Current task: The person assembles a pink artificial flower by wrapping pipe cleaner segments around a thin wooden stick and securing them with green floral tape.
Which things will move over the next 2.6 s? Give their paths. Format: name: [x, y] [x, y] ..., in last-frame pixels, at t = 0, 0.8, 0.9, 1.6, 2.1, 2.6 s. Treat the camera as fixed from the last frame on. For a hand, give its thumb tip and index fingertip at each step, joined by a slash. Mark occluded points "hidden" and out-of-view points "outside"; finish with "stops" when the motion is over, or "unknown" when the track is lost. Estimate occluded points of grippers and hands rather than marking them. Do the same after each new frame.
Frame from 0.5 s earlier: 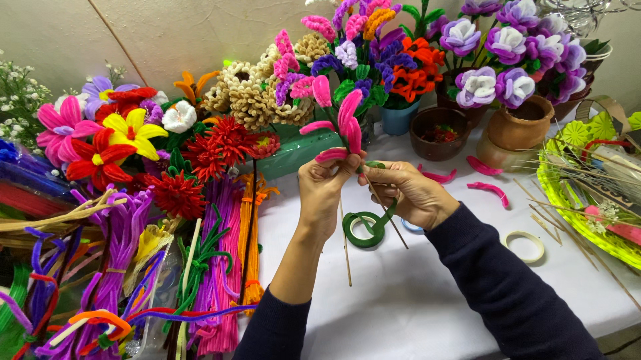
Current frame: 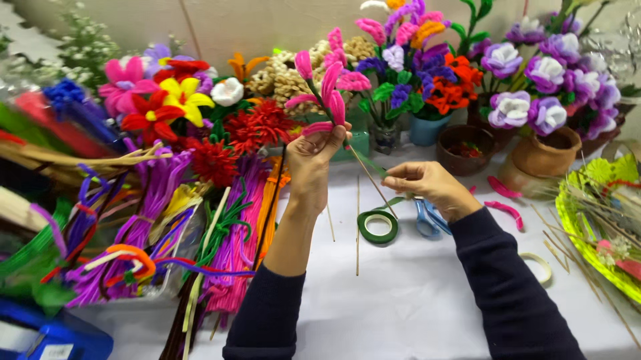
pink pipe cleaner flower on wooden stick: [330, 112] [327, 159] [325, 159] [324, 166] [305, 160] [318, 161]
green floral tape: [379, 214] [349, 233] stops
left hand: [345, 128]/[343, 126] [347, 182]/[340, 184] [343, 183]/[337, 189] [346, 196]/[340, 188] [333, 177]/[331, 174] [340, 181]/[339, 176]
right hand: [383, 183]/[384, 175] [344, 194]/[341, 197] [346, 192]/[344, 195] [345, 195]/[345, 199] [342, 192]/[350, 192] [334, 198]/[355, 187]

